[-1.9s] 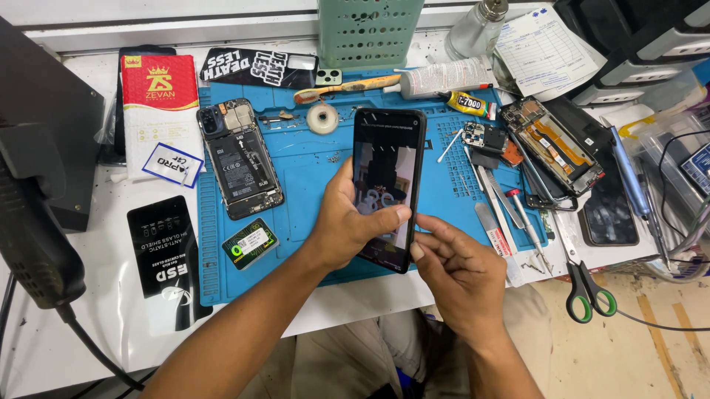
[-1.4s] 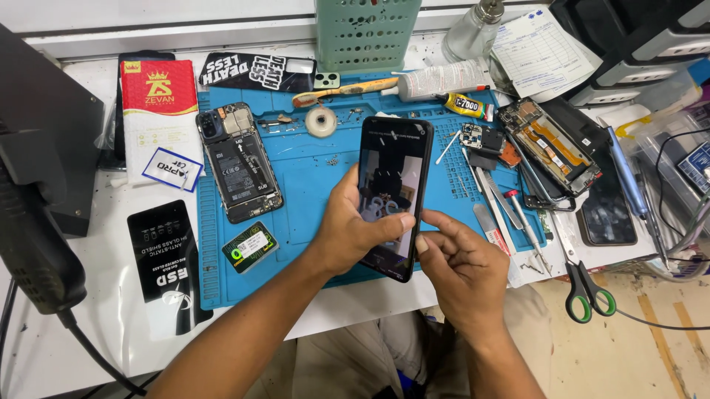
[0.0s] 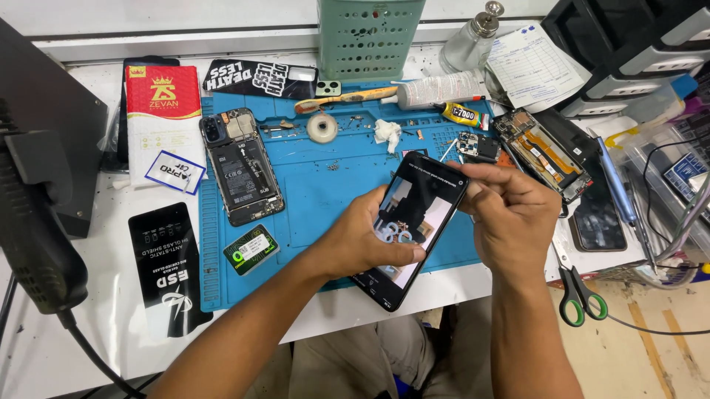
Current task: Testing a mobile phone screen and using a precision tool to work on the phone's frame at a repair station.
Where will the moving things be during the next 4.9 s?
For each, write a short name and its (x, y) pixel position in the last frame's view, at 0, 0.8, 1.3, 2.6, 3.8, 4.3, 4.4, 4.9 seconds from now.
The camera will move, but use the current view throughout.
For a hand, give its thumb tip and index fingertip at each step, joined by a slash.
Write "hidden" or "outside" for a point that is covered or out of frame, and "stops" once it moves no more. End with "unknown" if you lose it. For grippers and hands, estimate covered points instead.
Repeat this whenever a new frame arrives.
black smartphone: (408, 229) (397, 237) (396, 244) (405, 256) (358, 174) (352, 177) stops
left hand: (417, 253)/(413, 212) (409, 265)/(399, 218) (405, 276)/(400, 233) (406, 289)/(416, 243) (365, 158)/(364, 163) (362, 157)/(354, 163) (364, 157)/(354, 164) (368, 160)/(351, 162)
right hand: (468, 195)/(466, 160) (467, 207)/(454, 188) (471, 224)/(457, 201) (477, 225)/(457, 200) (402, 238)/(419, 196) (398, 240)/(416, 196) (397, 240)/(415, 197) (401, 235)/(414, 191)

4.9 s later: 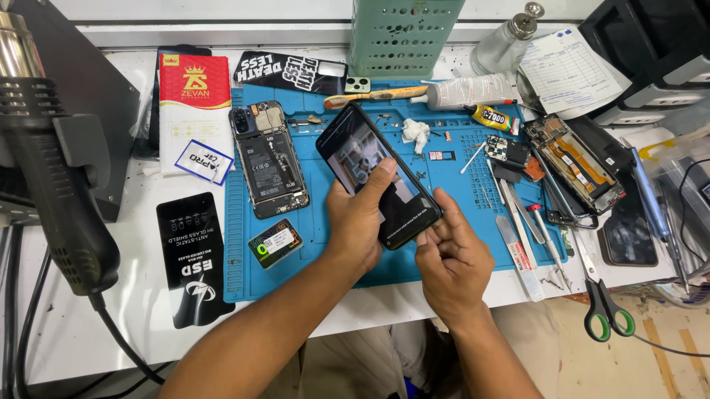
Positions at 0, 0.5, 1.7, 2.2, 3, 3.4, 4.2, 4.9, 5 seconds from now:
black smartphone: (378, 175) (381, 173) (396, 185) (398, 190) (411, 201) (422, 212) (425, 217) (431, 228) (431, 230)
left hand: (400, 161)/(380, 161) (406, 169)/(387, 160) (423, 193)/(405, 169) (426, 203)/(407, 176) (440, 221)/(420, 187) (446, 237)/(434, 196) (451, 239)/(436, 201) (449, 243)/(436, 214) (449, 244)/(436, 216)
right hand: (427, 238)/(444, 195) (436, 239)/(443, 208) (429, 263)/(440, 223) (424, 269)/(439, 223) (430, 262)/(447, 217) (440, 257)/(460, 219) (447, 250)/(462, 227) (451, 259)/(467, 232) (451, 260)/(467, 233)

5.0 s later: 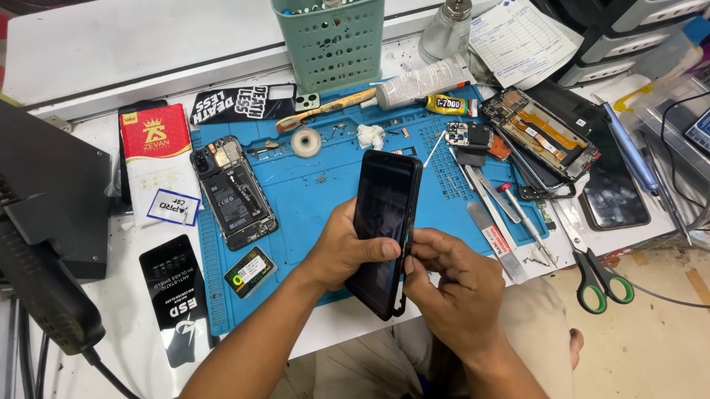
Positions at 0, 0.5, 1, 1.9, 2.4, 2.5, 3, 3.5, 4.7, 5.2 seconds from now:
black smartphone: (384, 234) (385, 235) (398, 243) (407, 257) (414, 263) (409, 255) (365, 224) (365, 225) (374, 217) (374, 218)
left hand: (398, 246)/(392, 217) (398, 247)/(394, 218) (416, 268)/(411, 224) (420, 286)/(422, 242) (425, 294)/(433, 240) (413, 284)/(424, 238) (348, 239)/(364, 224) (351, 242)/(384, 200) (385, 238)/(384, 179) (387, 239)/(371, 173)
right hand: (409, 260)/(419, 230) (411, 263)/(419, 232) (431, 246)/(444, 222) (452, 233)/(454, 189) (477, 244)/(465, 181) (465, 246)/(468, 172) (375, 295)/(379, 219) (370, 299)/(381, 223) (378, 279)/(381, 216) (397, 274)/(415, 222)

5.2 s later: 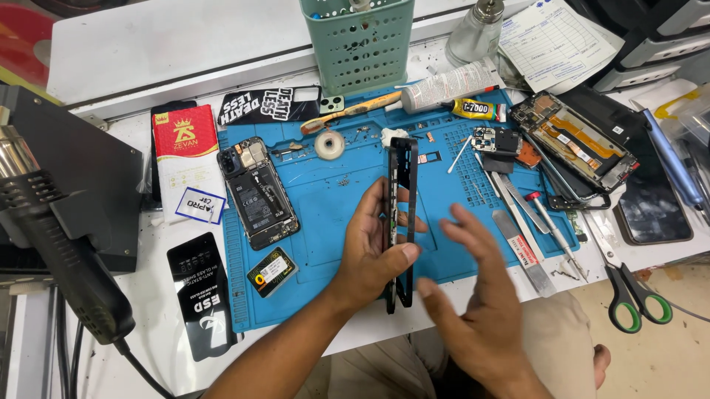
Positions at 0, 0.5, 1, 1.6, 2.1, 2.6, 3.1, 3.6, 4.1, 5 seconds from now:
black smartphone: (399, 224) (412, 232) stops
left hand: (413, 246)/(397, 178) (436, 258)/(421, 203) (434, 260)/(411, 188) (433, 262)/(415, 197) (437, 263)/(412, 190) (438, 263)/(413, 191) (441, 265)/(420, 197) (441, 264)/(410, 187) stops
right hand: (422, 282)/(443, 231) (432, 251)/(429, 237) (432, 250)/(427, 244) (432, 252)/(431, 247) (437, 255)/(428, 247) (438, 254)/(431, 244) (441, 258)/(434, 253) (440, 254)/(441, 244) (451, 261)/(438, 256) (451, 267)/(434, 254)

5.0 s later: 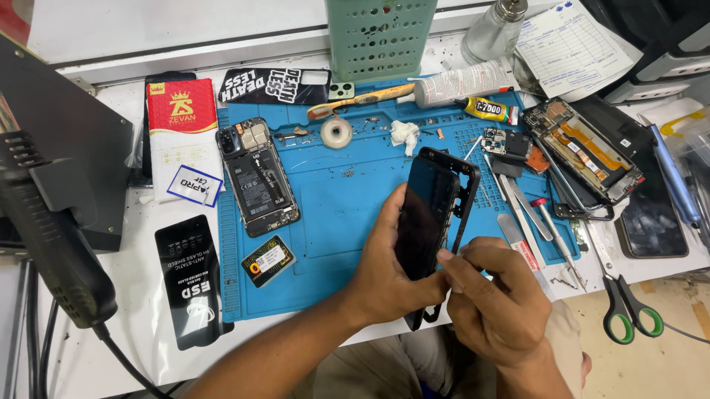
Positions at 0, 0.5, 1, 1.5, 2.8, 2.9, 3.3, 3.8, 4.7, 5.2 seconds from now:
black smartphone: (427, 235) (428, 235) (428, 237) (430, 241) (422, 233) (420, 233) (427, 237) (426, 237) (427, 238) (413, 230)
left hand: (456, 270)/(423, 183) (453, 269)/(419, 184) (455, 272)/(420, 187) (443, 271)/(431, 195) (439, 251)/(419, 197) (436, 248)/(414, 192) (445, 254)/(429, 199) (439, 255)/(432, 199) (443, 256)/(431, 203) (429, 246)/(410, 186)
right hand: (464, 269)/(449, 254) (466, 268)/(447, 259) (463, 269)/(455, 259) (494, 269)/(500, 268) (478, 253)/(463, 229) (474, 259)/(468, 235) (496, 278)/(483, 266) (484, 283)/(481, 268) (484, 287)/(477, 276) (592, 263)/(585, 258)

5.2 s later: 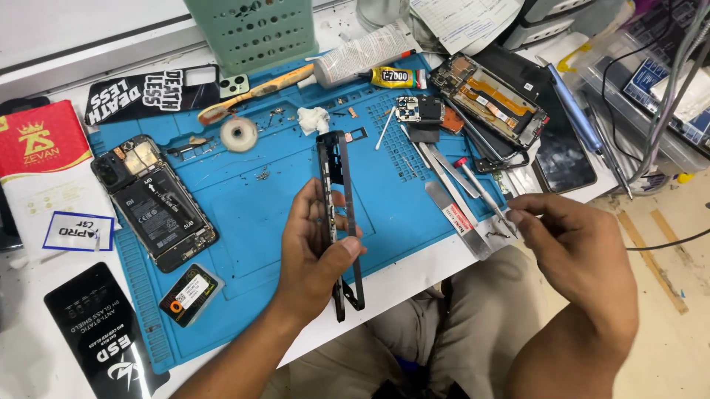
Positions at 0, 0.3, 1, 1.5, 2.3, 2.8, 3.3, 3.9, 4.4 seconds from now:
black smartphone: (336, 224) (337, 221) (316, 217) (317, 221) (323, 227) (321, 224) (325, 223) (330, 227) (331, 227)
long metal tweezers: (447, 181) (447, 181) (454, 181) (476, 230) (474, 214) (487, 243) (503, 274) (446, 294) (449, 294)
left hand: (353, 238)/(325, 176) (355, 242)/(326, 180) (322, 218)/(346, 187) (323, 226)/(350, 190) (355, 252)/(305, 174) (355, 247)/(304, 174) (361, 244)/(303, 178) (371, 252)/(296, 183) (372, 253)/(297, 182)
right hand: (516, 213)/(510, 209) (466, 198)/(463, 192) (457, 191)/(471, 197) (468, 227)/(438, 232) (438, 231)/(435, 234) (435, 247)/(440, 231) (441, 256)/(463, 243) (378, 255)/(402, 256) (380, 253)/(403, 256)

